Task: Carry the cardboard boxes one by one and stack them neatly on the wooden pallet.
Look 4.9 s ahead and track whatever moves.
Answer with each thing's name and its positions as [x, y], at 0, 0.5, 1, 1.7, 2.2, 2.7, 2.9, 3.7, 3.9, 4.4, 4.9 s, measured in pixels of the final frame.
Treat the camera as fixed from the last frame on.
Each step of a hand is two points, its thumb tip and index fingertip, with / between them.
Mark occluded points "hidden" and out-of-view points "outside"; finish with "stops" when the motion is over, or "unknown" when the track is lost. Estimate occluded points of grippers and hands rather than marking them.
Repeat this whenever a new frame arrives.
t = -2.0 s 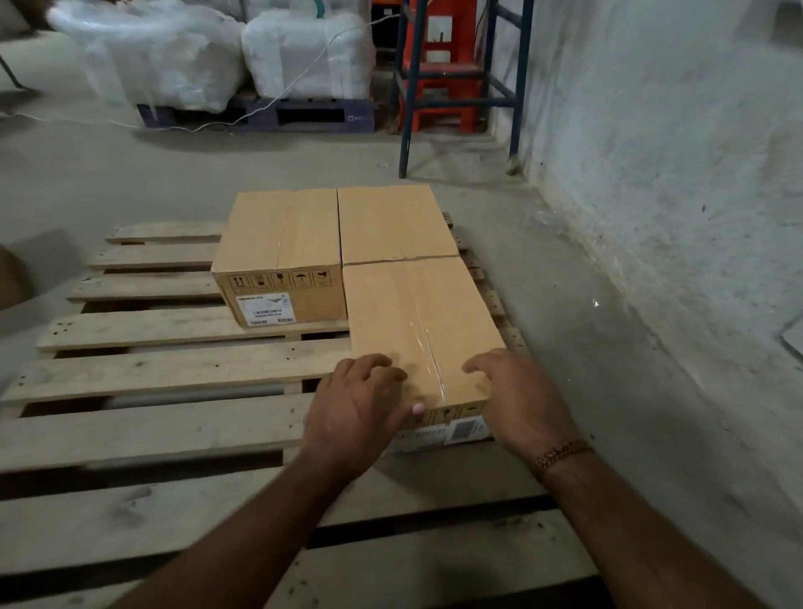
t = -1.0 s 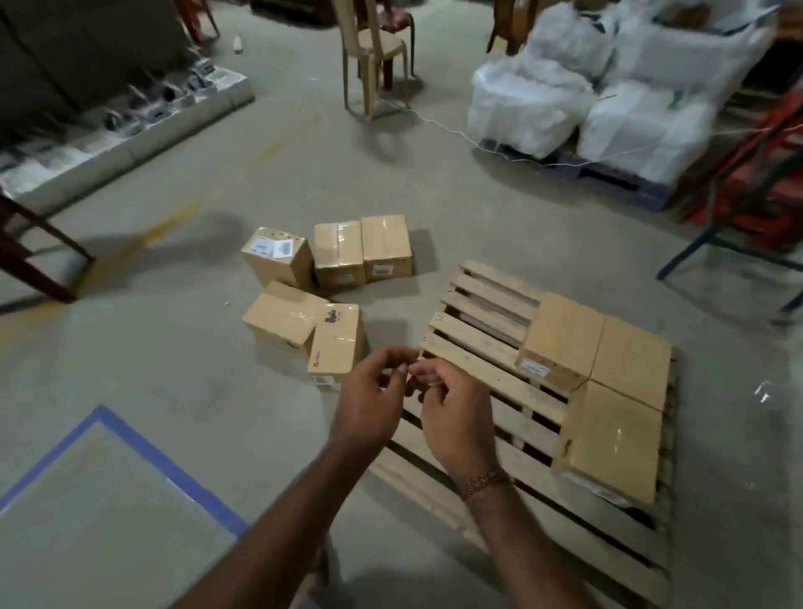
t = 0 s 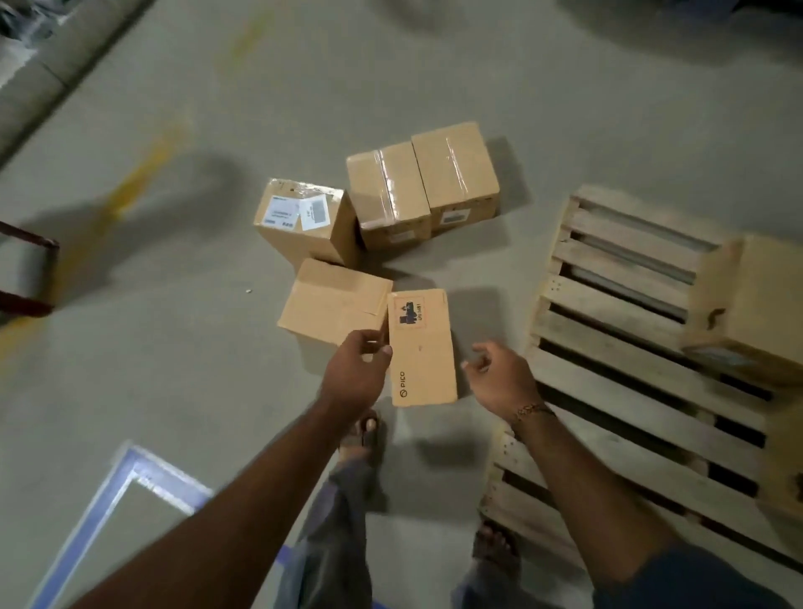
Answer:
cardboard box with barcode labels: [422, 348] [428, 346] [534, 298] outside hidden hidden hidden [776, 494] [775, 490] [770, 474] [776, 462]
left hand: [386, 343]/[382, 334] [397, 353]/[406, 356] [546, 311]/[506, 226] unknown
right hand: [463, 366]/[472, 354] [398, 374]/[459, 346] [608, 310]/[552, 319] unknown

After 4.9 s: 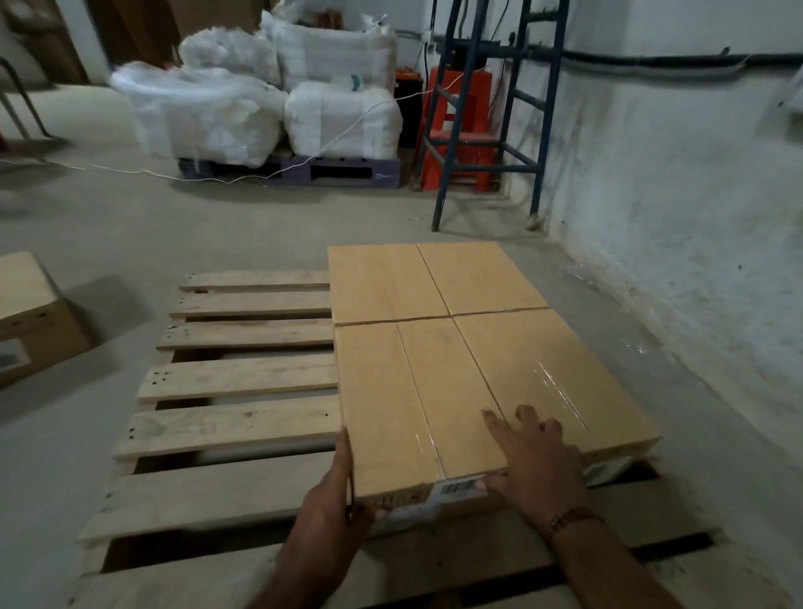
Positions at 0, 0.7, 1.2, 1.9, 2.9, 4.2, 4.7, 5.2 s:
cardboard box with barcode labels: [417, 414] [415, 413] [375, 407] stops
cardboard box with barcode labels: outside outside outside outside outside outside [128, 2] outside
left hand: [386, 502]/[345, 412] [380, 509]/[359, 432] [230, 507]/[221, 445] unknown
right hand: [467, 475]/[485, 398] [483, 487]/[493, 409] [365, 491]/[375, 440] outside outside outside unknown

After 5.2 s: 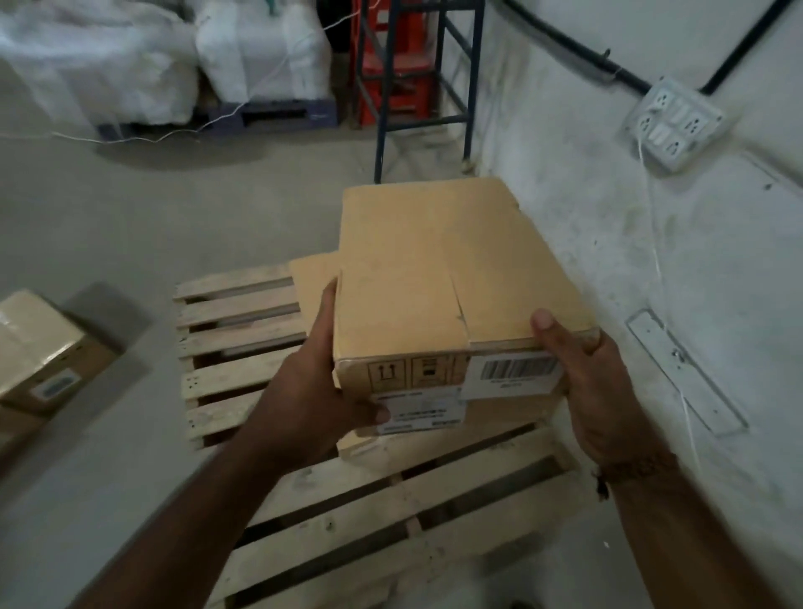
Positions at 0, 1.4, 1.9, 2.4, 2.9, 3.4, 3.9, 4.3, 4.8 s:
cardboard box with barcode labels: [452, 301] [461, 345] [461, 339] stops
left hand: [386, 416]/[354, 270] [438, 419]/[426, 386] [439, 418]/[426, 386] [438, 417]/[425, 387] [438, 420]/[423, 388] [456, 394]/[449, 376] [476, 382]/[464, 374] [435, 397]/[414, 383] unknown
right hand: [543, 317]/[530, 300] [504, 374]/[488, 365] [488, 396]/[488, 372] [489, 397]/[489, 371] [492, 400]/[489, 374] [540, 361]/[525, 348] [511, 388]/[491, 374] [521, 444]/[461, 438] unknown

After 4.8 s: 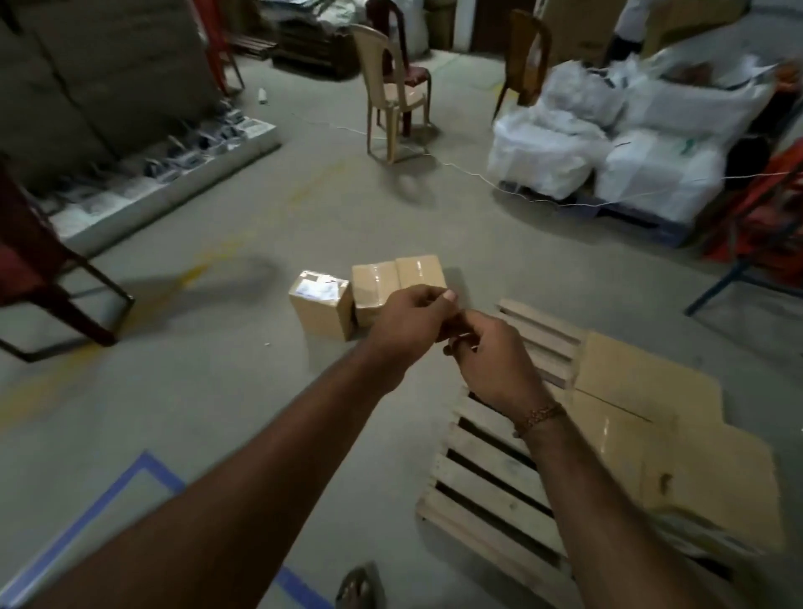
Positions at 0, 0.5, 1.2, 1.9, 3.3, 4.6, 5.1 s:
cardboard box with tilted barcode label: [322, 304] [322, 304] [322, 304] [321, 295] [346, 262] [352, 226] [435, 292]
left hand: [450, 297]/[459, 306] [314, 231]/[325, 235] [316, 231]/[309, 219] [316, 305]/[339, 277] [316, 229]/[334, 244] [347, 191]/[379, 192] [426, 245]/[442, 240]
right hand: [460, 339]/[435, 319] [323, 258]/[309, 244] [336, 229]/[328, 217] [347, 305]/[347, 299] [343, 256]/[360, 251] unknown

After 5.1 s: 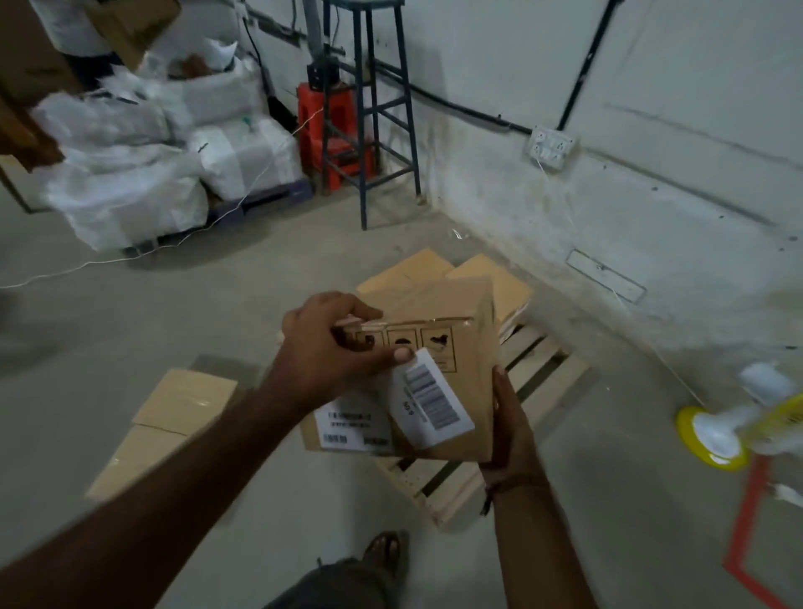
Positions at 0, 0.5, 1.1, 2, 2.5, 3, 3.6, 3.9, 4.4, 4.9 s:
cardboard box with tilted barcode label: [404, 370] [492, 260] [562, 229] [477, 315] [456, 331] [453, 325] stops
left hand: [410, 340]/[381, 324] [487, 203]/[426, 199] [584, 226]/[505, 197] [485, 340]/[457, 309] [470, 362]/[445, 346] [464, 369]/[442, 350] [475, 358]/[441, 345] [468, 344]/[461, 339] [481, 331]/[470, 339] [438, 348]/[424, 353]

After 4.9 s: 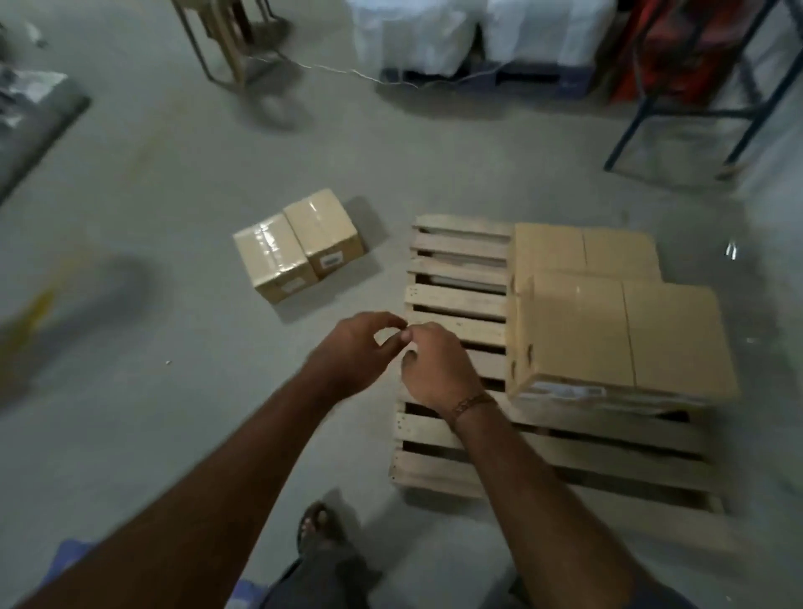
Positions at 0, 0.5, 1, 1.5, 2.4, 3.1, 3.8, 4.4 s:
taped cardboard box: [275, 257] [275, 257] [275, 257] [288, 266] [192, 93] outside outside outside
left hand: [414, 330]/[407, 322] [81, 212]/[101, 211] [168, 159]/[178, 164] [255, 255]/[245, 269] outside outside outside outside
right hand: [413, 355]/[399, 340] [113, 231]/[110, 221] [201, 177]/[199, 178] [291, 260]/[305, 262] outside/[153, 10] outside outside outside

